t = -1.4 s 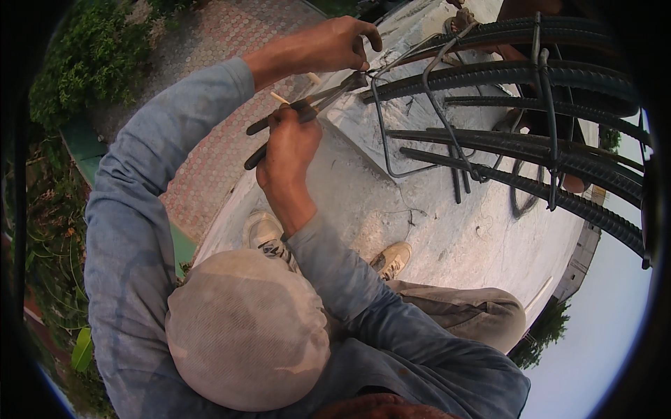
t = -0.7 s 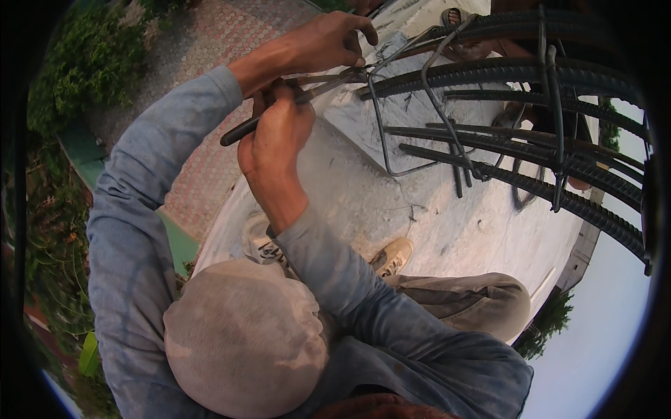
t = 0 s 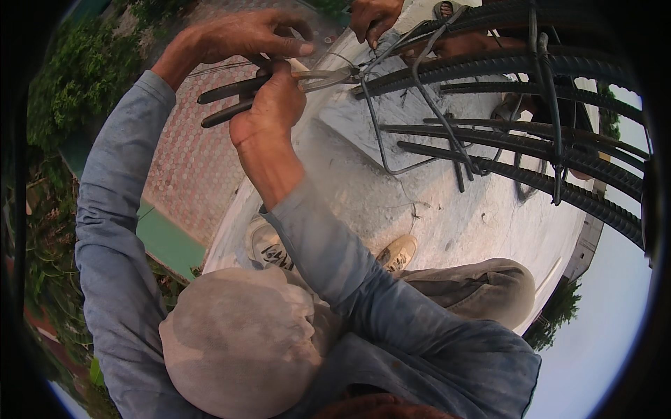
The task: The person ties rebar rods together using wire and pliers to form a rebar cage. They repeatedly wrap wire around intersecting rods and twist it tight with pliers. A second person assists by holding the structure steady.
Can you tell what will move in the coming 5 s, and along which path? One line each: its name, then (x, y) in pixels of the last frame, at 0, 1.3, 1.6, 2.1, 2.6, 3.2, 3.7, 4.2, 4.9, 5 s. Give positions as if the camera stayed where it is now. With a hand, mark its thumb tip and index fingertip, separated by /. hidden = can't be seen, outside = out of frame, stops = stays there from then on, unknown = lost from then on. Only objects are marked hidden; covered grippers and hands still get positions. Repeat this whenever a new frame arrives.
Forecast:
black-handled pincer pliers: (281, 86) (293, 84) (296, 82) (286, 105) (296, 77) (289, 91) (287, 91) (291, 72) (288, 75) (293, 78)
thin tie wire strand: (222, 67) hidden hidden (172, 141) (178, 133) (184, 125) hidden hidden hidden hidden
left hand: (305, 56)/(303, 30) (239, 113)/(239, 100) (240, 103)/(239, 94) (257, 138)/(248, 133) (246, 77)/(258, 57) (264, 90)/(261, 107) (269, 79)/(263, 103) (257, 89)/(253, 87) (257, 81)/(264, 58) (255, 100)/(251, 74)
right hand: (288, 56)/(276, 54) (312, 45)/(298, 65) (318, 47)/(300, 65) (337, 64)/(312, 80) (323, 42)/(313, 56) (335, 69)/(313, 56) (340, 60)/(318, 62) (332, 47)/(323, 60) stops

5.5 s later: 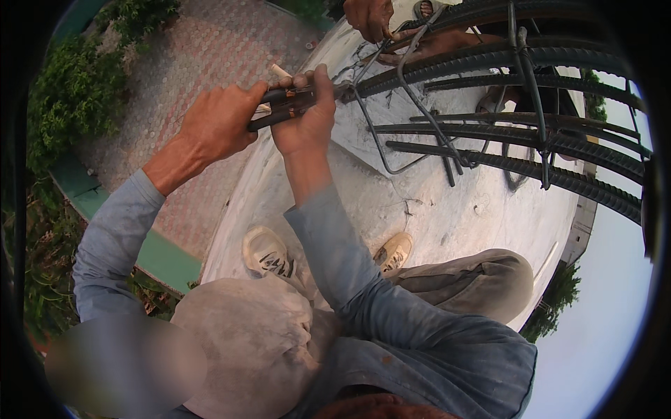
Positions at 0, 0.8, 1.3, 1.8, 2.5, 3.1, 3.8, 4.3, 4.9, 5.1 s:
black-handled pincer pliers: (294, 103) (289, 115) (302, 139) (319, 147) (320, 142) (316, 143) (311, 156) (306, 128) (318, 159) (307, 142)
thin tie wire strand: hidden (171, 136) (206, 215) hidden hidden (252, 248) (255, 254) hidden hidden hidden
left hand: (246, 130)/(252, 96) (254, 140)/(252, 123) (299, 184)/(288, 187) (315, 187)/(310, 196) (316, 189)/(298, 174) (298, 190)/(290, 198) (295, 171)/(293, 190) (255, 169)/(254, 124) (307, 187)/(294, 197) (276, 183)/(259, 154)
right hand: (330, 65)/(313, 86) (335, 63)/(316, 87) (336, 89)/(331, 114) (329, 102)/(323, 113) (298, 117)/(308, 127) (314, 112)/(309, 114) (305, 113)/(316, 111) (290, 85)/(288, 96) (336, 121)/(328, 114) (317, 106)/(293, 103)

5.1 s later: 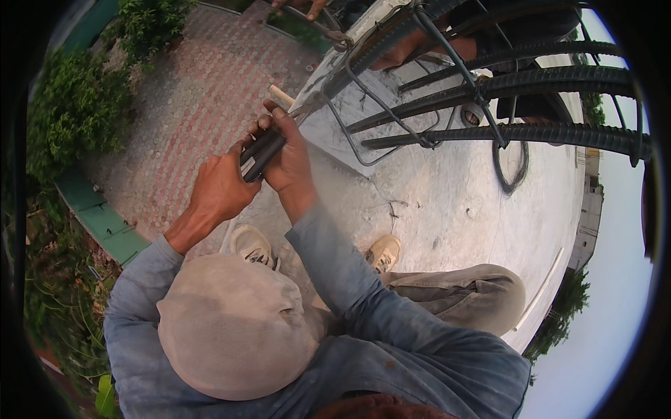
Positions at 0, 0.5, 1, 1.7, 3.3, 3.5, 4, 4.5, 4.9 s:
black-handled pincer pliers: (277, 138) (299, 175) (462, 245) (440, 254) (435, 236) stops
thin tie wire strand: hidden (294, 234) (433, 274) (406, 262) stops
left hand: (254, 181)/(240, 155) (281, 232)/(273, 202) (367, 169)/(380, 130) (403, 156)/(394, 116) (385, 141)/(374, 126) (387, 141)/(373, 124) (394, 129)/(376, 124) (373, 120)/(348, 120) (399, 136)/(383, 132)
right hand: (288, 107)/(267, 106) (277, 159)/(271, 176) (442, 249)/(448, 251) (427, 251)/(428, 253) (556, 342)/(555, 338) (562, 344)/(554, 342) (562, 337)/(560, 340) (504, 220)/(497, 210) (445, 197)/(438, 191)

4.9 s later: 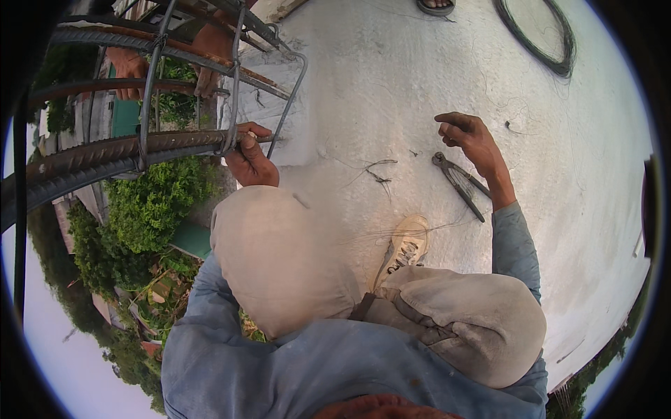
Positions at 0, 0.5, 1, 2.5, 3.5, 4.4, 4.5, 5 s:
rebar bending bar with chrome handle: (291, 5) outside outside outside (512, 90) (235, 290) (327, 195) (342, 231)
left hand: (245, 138)/(255, 132) (249, 149)/(245, 145) (251, 149)/(249, 140) (257, 134)/(265, 135) (267, 138)/(243, 122) (334, 235)/(320, 241) (326, 235)/(316, 241) (323, 233)/(314, 235)
right hand: (445, 126)/(437, 120) outside outside (321, 3)/(315, 4) unknown

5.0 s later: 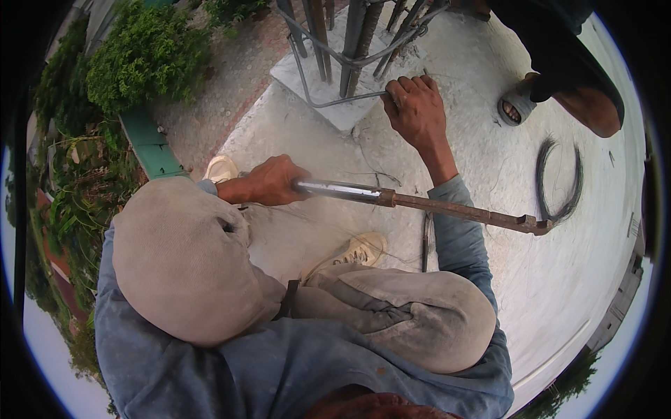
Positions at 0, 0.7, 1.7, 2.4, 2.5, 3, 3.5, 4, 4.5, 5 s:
rebar bending bar with chrome handle: (393, 199) (358, 162) (179, 153) (193, 124) (192, 119) (187, 89) (200, 88) (215, 124) (225, 141) (242, 148)
left hand: (309, 195)/(298, 191) (252, 161)/(244, 160) (133, 201)/(128, 213) (157, 169)/(147, 170) (155, 162)/(146, 162) (142, 126)/(134, 121) (149, 131)/(142, 128) (181, 184)/(169, 189) (195, 234)/(185, 230) (220, 262)/(210, 256)
right hand: (389, 98)/(393, 93) (387, 110)/(392, 106) (343, 115)/(347, 108) (230, 82)/(231, 86) (231, 78)/(231, 82) (233, 56)/(231, 63) (254, 87)/(253, 89) (410, 93)/(414, 76) (393, 81)/(398, 74) (397, 79)/(399, 72)

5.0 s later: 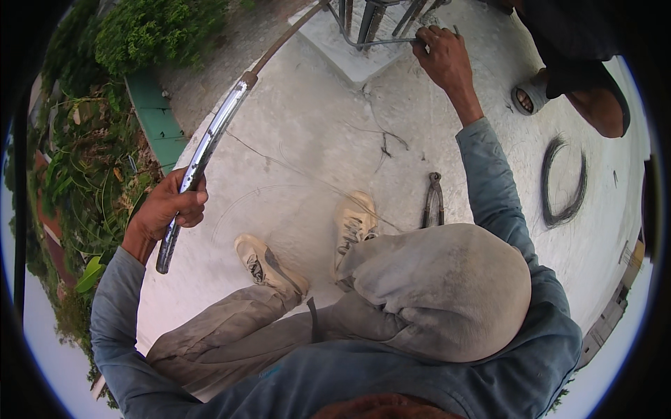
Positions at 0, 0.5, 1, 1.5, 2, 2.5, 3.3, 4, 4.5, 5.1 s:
rebar bending bar with chrome handle: (250, 80) (250, 79) (236, 73) (233, 56) (228, 70) (240, 78) (241, 93) (242, 98) (246, 109) (230, 85)
left hand: (206, 198)/(196, 192) (210, 195)/(201, 191) (188, 163)/(181, 165) (182, 125)/(177, 120) (195, 127)/(188, 131) (194, 123)/(191, 119) (202, 144)/(194, 146) (199, 150)/(193, 151) (200, 163)/(193, 167) (170, 144)/(167, 138)
right hand: (416, 43)/(419, 37) (414, 41)/(419, 37) (418, 42)/(422, 39) (420, 43)/(423, 32) (261, 57)/(262, 50) (269, 52)/(265, 58) (272, 69)/(272, 78) (399, 44)/(401, 38) (403, 47)/(403, 42) (314, 88)/(308, 85)

